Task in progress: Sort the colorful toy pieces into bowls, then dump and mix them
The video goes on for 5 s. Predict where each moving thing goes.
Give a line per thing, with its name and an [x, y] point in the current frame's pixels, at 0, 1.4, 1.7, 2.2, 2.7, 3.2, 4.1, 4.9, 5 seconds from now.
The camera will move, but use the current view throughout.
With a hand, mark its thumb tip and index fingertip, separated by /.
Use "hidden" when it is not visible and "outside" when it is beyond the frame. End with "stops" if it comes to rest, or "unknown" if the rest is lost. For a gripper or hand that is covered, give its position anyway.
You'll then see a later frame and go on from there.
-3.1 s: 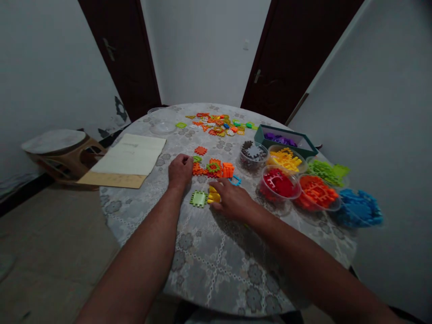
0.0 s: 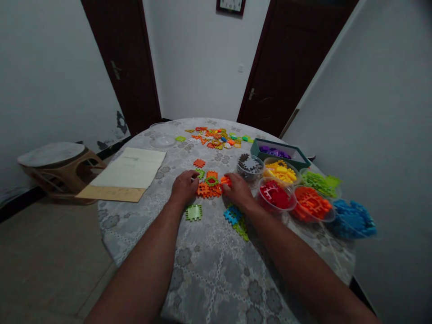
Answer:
stack of orange pieces: [225, 182] [320, 212] [318, 209] [323, 212] [319, 209] stops
blue window square piece: [232, 215] [232, 215] [232, 215] [232, 215] [232, 215] [232, 215] [234, 215] [236, 211] [242, 203]
left hand: [197, 179]/[200, 176] [198, 177]/[195, 175] [197, 176]/[194, 175] [198, 176]/[195, 175] [198, 177]/[195, 175] [198, 177]/[196, 175] [211, 191]/[208, 181] [225, 193]/[223, 183] [226, 190]/[222, 180]
right hand: [226, 184]/[225, 176] [316, 207]/[315, 191] [320, 204]/[318, 191] [325, 205]/[321, 199] [346, 188]/[340, 189] [324, 188]/[317, 186] [233, 223]/[233, 209] [239, 216]/[238, 215] [239, 210]/[241, 212]

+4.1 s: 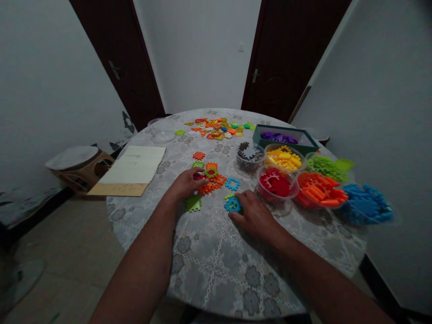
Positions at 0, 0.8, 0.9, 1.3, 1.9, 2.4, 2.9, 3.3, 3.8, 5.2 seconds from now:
blue window square piece: [233, 205] [231, 201] [237, 193] [234, 186] [219, 181] [220, 192] [217, 190] [224, 192] [229, 194] [228, 194]
green openwork piece: [230, 198] [228, 199] [228, 200] [227, 200] [229, 194] [292, 162] hidden hidden hidden hidden
orange openwork piece: hidden hidden hidden hidden hidden hidden hidden [236, 185] [253, 184] hidden
orange window square piece: hidden hidden hidden hidden hidden [226, 180] [225, 180] [230, 182] [239, 185] [240, 186]
left hand: [209, 182]/[207, 173] [222, 184]/[221, 174] [223, 181]/[220, 171] [235, 185]/[230, 178] [223, 182]/[218, 174] [224, 191]/[222, 173] [222, 186]/[219, 176] [228, 189]/[229, 177] [232, 191]/[232, 180] [234, 189]/[234, 181]
right hand: [232, 213]/[232, 199] [238, 205]/[237, 205] [237, 199]/[239, 201] [234, 196]/[233, 197] [235, 199]/[233, 193] [305, 166]/[300, 159] [344, 159]/[335, 154] [257, 192]/[252, 184] [256, 186]/[253, 184] [333, 175]/[326, 175]

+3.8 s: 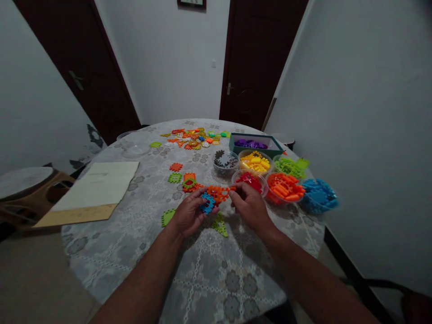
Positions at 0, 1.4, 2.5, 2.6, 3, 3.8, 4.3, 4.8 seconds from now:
blue window square piece: [207, 203] [207, 204] [211, 206] [211, 205] [210, 203] [212, 204] [213, 203] [262, 185]
orange window square piece: [215, 193] [216, 194] [290, 176] [288, 177] [280, 179] hidden hidden hidden
red gear piece: hidden hidden [218, 201] [218, 201] [218, 200] [241, 188] hidden hidden
left hand: [208, 200]/[207, 189] [210, 198]/[210, 189] [214, 200]/[213, 192] [215, 200]/[213, 191] [214, 198]/[211, 193] [215, 198]/[213, 194] [213, 198]/[214, 194] [228, 219]/[227, 203]
right hand: [229, 192]/[227, 190] [290, 174]/[286, 174] [298, 171]/[297, 172] [295, 171]/[294, 172] [289, 172]/[285, 170] [247, 184]/[246, 184] [231, 199]/[227, 195] [272, 189]/[270, 181]

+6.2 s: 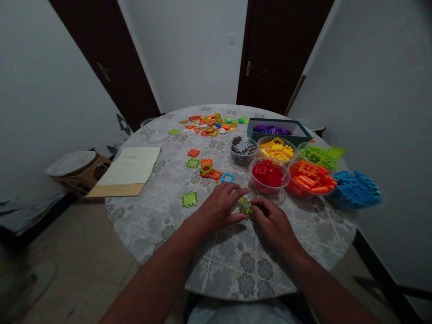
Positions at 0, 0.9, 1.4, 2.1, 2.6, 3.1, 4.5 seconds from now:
green triangle piece: [246, 206] [259, 195] [336, 150] hidden hidden hidden hidden
solid green square piece: [190, 199] [225, 178] [231, 176] [237, 178] [246, 183] [305, 142] hidden
left hand: [243, 215]/[247, 191] [225, 176]/[226, 172] [231, 173]/[229, 176] [238, 181]/[233, 172] [245, 187]/[240, 182] [238, 179]/[234, 178] unknown
right hand: [253, 207]/[248, 204] [274, 199]/[267, 193] [349, 146]/[344, 146] [339, 152]/[332, 152] [276, 173]/[269, 169] [311, 140]/[306, 136] [217, 188]/[221, 172]

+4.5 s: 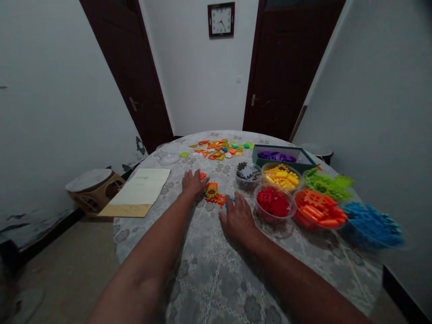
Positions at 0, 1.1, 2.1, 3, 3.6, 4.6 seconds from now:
blue square frame piece: [233, 199] hidden hidden hidden hidden [236, 212]
green window square piece: hidden hidden hidden [235, 200] [222, 190] [221, 191]
solid orange square piece: [213, 186] hidden hidden hidden [226, 200] [220, 201]
green ring gear piece: [211, 193] hidden hidden hidden hidden [213, 218]
right hand: [223, 213]/[227, 197] [222, 213]/[219, 204] [226, 211]/[223, 202] [228, 201]/[229, 206] [229, 202]/[227, 197] [291, 185]/[283, 180]

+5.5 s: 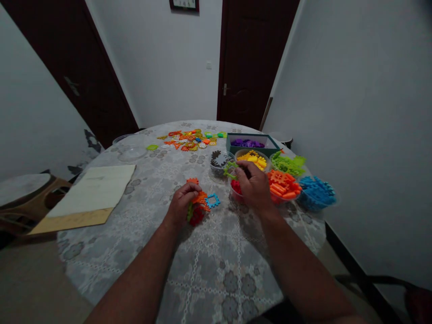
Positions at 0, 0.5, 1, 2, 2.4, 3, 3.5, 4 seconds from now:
green window square piece: [230, 169] [274, 158] [287, 151] hidden hidden hidden hidden hidden
solid orange square piece: [200, 196] [202, 198] [200, 197] [208, 192] [209, 193] [279, 177] [271, 180] [273, 180]
left hand: [199, 195]/[199, 193] [203, 193]/[203, 194] [198, 197]/[202, 189] [205, 194]/[201, 192] [206, 200]/[204, 195] [207, 193]/[205, 189] [207, 193]/[205, 189] [195, 183]/[195, 182]
right hand: [238, 169]/[235, 163] [277, 163]/[274, 157] [296, 152]/[293, 147] [229, 189]/[224, 184] [213, 195]/[209, 192] [286, 175]/[281, 168] [277, 178]/[273, 174] [236, 204]/[228, 200]

